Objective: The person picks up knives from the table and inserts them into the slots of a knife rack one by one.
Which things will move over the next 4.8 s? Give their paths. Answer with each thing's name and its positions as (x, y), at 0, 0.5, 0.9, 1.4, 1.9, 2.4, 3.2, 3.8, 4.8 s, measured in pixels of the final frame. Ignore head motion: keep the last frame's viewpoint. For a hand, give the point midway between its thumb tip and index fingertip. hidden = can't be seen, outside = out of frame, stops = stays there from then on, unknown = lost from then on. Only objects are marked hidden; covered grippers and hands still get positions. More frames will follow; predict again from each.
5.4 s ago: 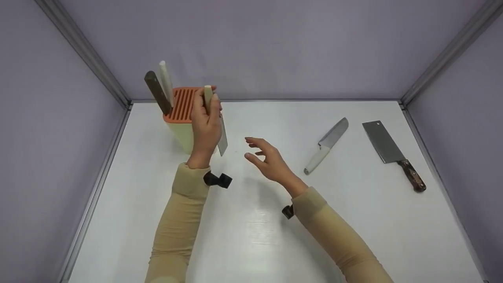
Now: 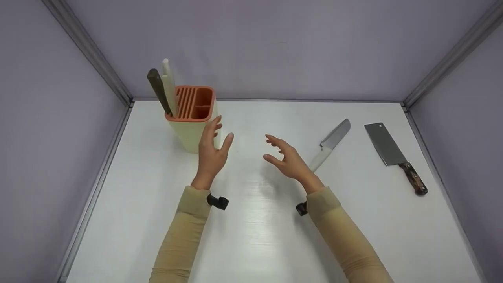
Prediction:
white-handled santoku knife: (329, 146) (329, 146) (329, 146) (329, 146) (328, 145) (328, 146) (321, 149) (310, 147) (288, 146)
left hand: (228, 124) (246, 138) (258, 146) (269, 153) (279, 162) (285, 167) (286, 169) (285, 161) (284, 129)
right hand: (266, 145) (283, 145) (302, 147) (318, 157) (319, 158) (317, 160) (306, 162) (296, 154) (285, 138)

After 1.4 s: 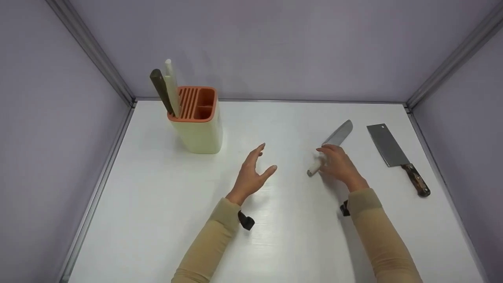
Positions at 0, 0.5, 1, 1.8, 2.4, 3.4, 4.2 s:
white-handled santoku knife: (331, 145) (330, 146) (330, 146) (323, 150) (312, 148) (290, 147) (282, 146)
left hand: (271, 154) (281, 162) (287, 167) (287, 170) (286, 162) (287, 130) (288, 126)
right hand: (320, 158) (321, 159) (319, 161) (308, 163) (298, 154) (287, 139) (280, 135)

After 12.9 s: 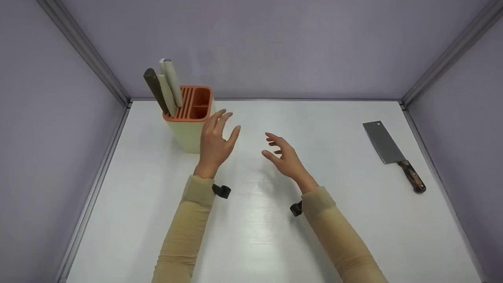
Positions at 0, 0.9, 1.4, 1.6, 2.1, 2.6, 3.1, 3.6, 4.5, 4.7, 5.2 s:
cleaver with dark wooden handle: (392, 153) (392, 153) (392, 153) (392, 153) (392, 153) (390, 152) (377, 150) (368, 147) (349, 147) (349, 146) (334, 142)
left hand: (237, 119) (272, 150) (286, 158) (289, 159) unknown
right hand: (265, 141) (323, 138) (357, 142) (375, 146) (401, 156) (395, 160) (376, 163) (365, 166) (332, 160) (328, 153) (326, 139)

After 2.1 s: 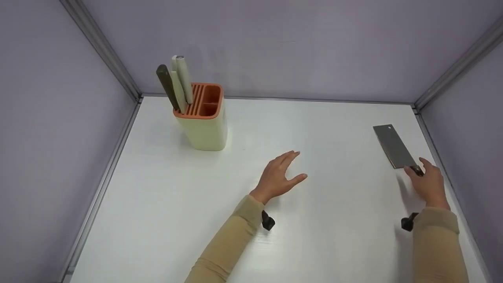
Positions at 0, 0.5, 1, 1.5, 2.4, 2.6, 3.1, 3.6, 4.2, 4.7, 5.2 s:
cleaver with dark wooden handle: (402, 157) (401, 157) (388, 154) (378, 150) (359, 150) (358, 149) (343, 144) (327, 144) (307, 144) (298, 145) (293, 143)
right hand: (412, 161) (406, 165) (385, 167) (373, 170) (340, 162) (337, 155) (335, 141) (325, 131) (308, 127) (299, 126) (295, 125)

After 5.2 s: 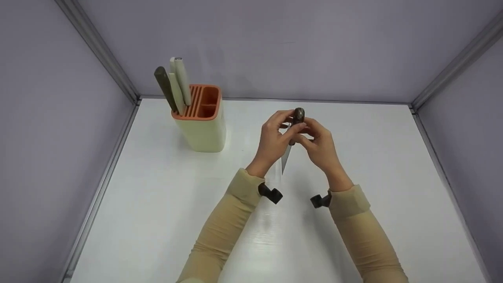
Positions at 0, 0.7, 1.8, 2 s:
cleaver with dark wooden handle: (291, 144) (282, 144) (246, 133) (240, 127)
left hand: (302, 117) (291, 114) (254, 101) (246, 92)
right hand: (293, 126) (288, 134) (281, 137) (276, 138)

